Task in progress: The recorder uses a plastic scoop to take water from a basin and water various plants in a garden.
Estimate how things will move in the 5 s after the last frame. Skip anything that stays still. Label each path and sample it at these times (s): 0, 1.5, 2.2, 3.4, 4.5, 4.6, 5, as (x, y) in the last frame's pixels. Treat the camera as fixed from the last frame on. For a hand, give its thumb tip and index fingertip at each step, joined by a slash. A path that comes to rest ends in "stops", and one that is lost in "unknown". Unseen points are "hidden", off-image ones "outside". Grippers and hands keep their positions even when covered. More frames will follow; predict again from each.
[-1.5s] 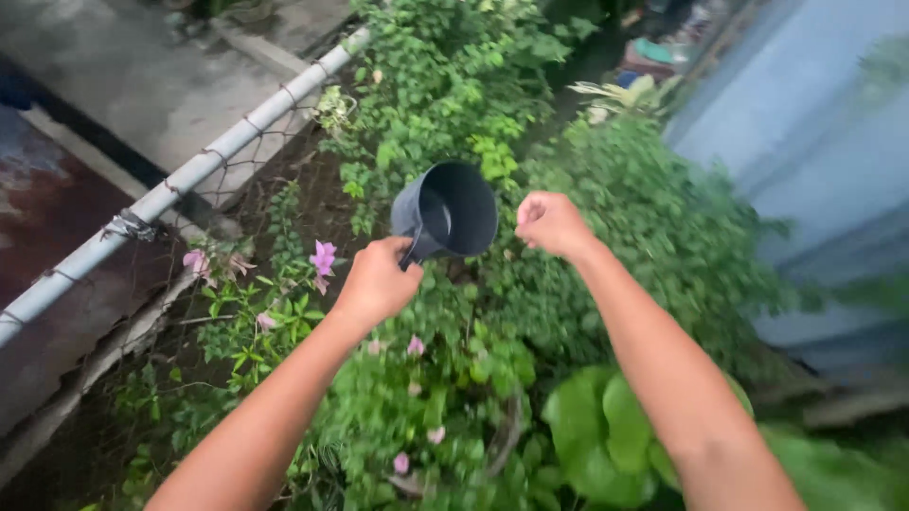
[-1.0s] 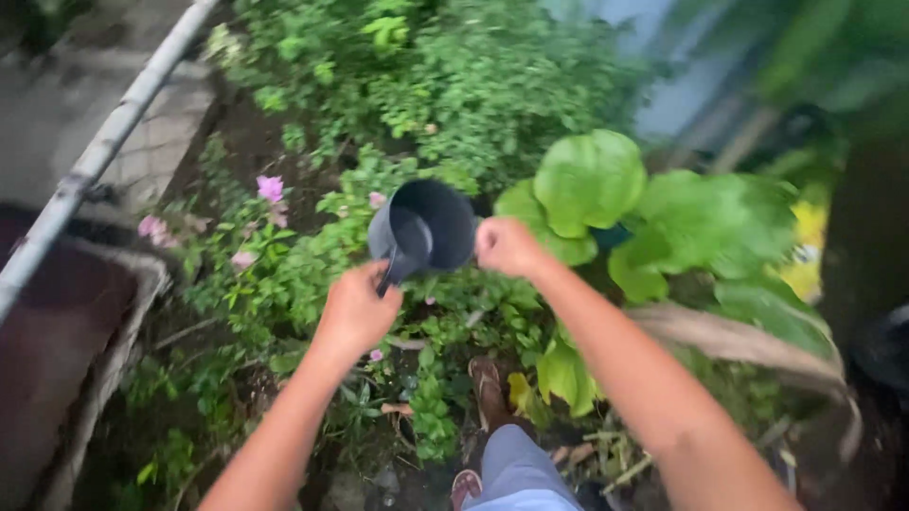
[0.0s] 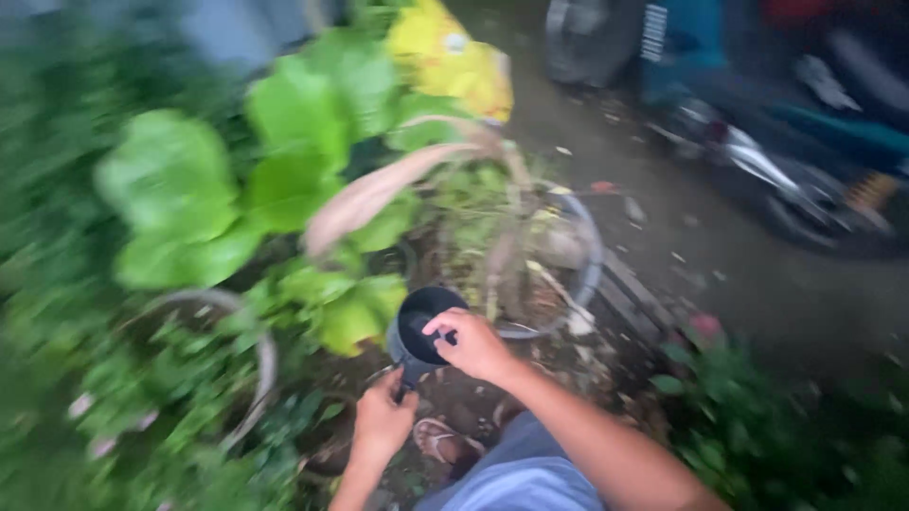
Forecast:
black plastic scoop: (425, 328) outside outside (562, 151) (522, 143) (536, 142) (595, 131)
left hand: (412, 396)/(399, 370) (877, 263)/(870, 245) outside (524, 138)/(532, 141) (488, 145)/(497, 142) (503, 143)/(511, 140) (560, 131)/(566, 129)
right hand: (437, 345)/(429, 332) outside outside (564, 147)/(571, 150) (510, 147)/(518, 139) (528, 142)/(533, 136) (589, 126)/(595, 121)

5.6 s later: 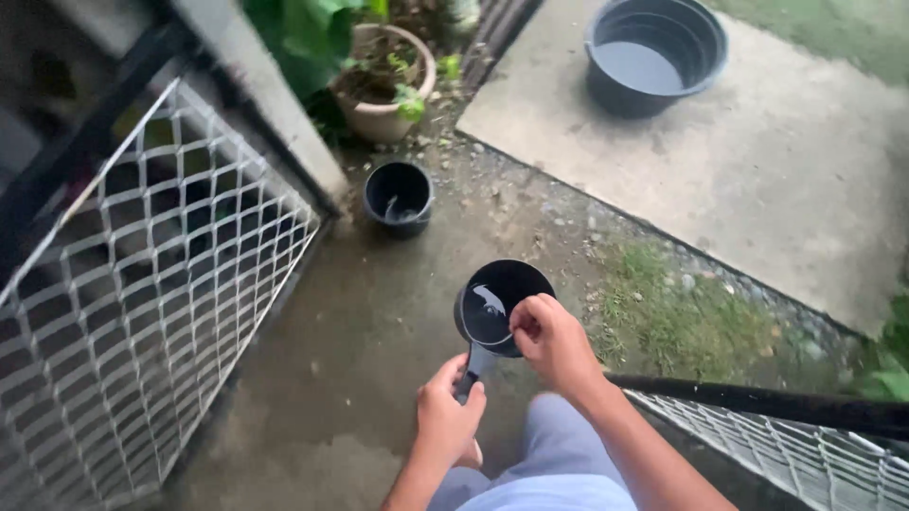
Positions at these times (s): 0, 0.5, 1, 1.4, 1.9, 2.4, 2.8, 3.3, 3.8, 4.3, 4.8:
black plastic scoop: (500, 308) (541, 190) (624, 75) (651, 31) outside (641, 40) (645, 41) (650, 34) stops
left hand: (479, 385)/(467, 356) (506, 252)/(499, 232) (586, 121)/(580, 108) (612, 69)/(607, 60) (621, 19)/(620, 15) (625, 57)/(616, 58) (635, 60)/(629, 58) outside/(696, 8) outside outside outside
right hand: (519, 331)/(517, 321) (550, 195)/(549, 186) (636, 65)/(636, 56) (683, 8)/(678, 5) outside (671, 34)/(668, 32) (672, 51)/(669, 48) (699, 3)/(694, 3) outside outside outside

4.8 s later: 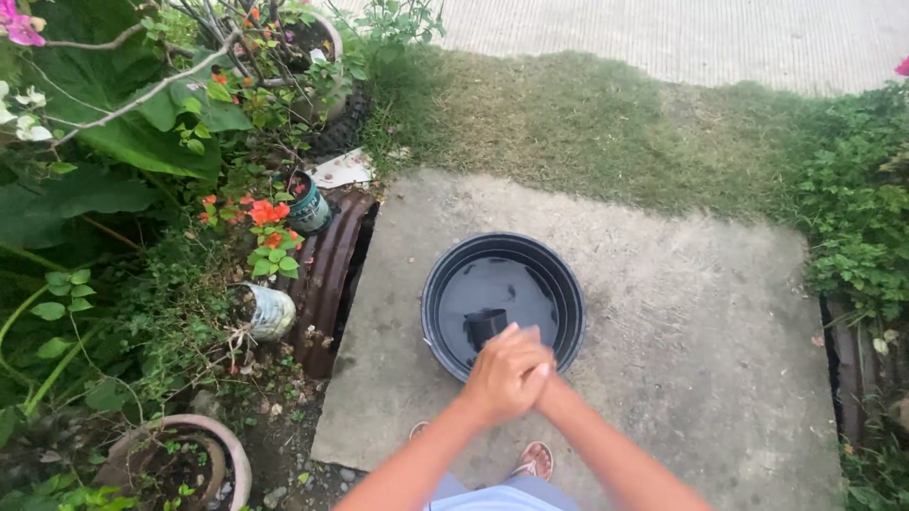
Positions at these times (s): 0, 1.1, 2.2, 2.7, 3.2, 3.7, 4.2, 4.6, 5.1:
left hand: (542, 369)/(546, 367) (557, 398)/(570, 365) (494, 500)/(481, 505) outside (412, 496)/(407, 450) outside/(421, 479) outside/(443, 498) outside/(441, 509) outside/(441, 506)
right hand: (493, 366)/(486, 334) (533, 371)/(503, 342) (534, 499)/(545, 506) outside (511, 464)/(537, 428) outside/(527, 481) outside/(550, 503) outside/(535, 506) outside/(530, 505)

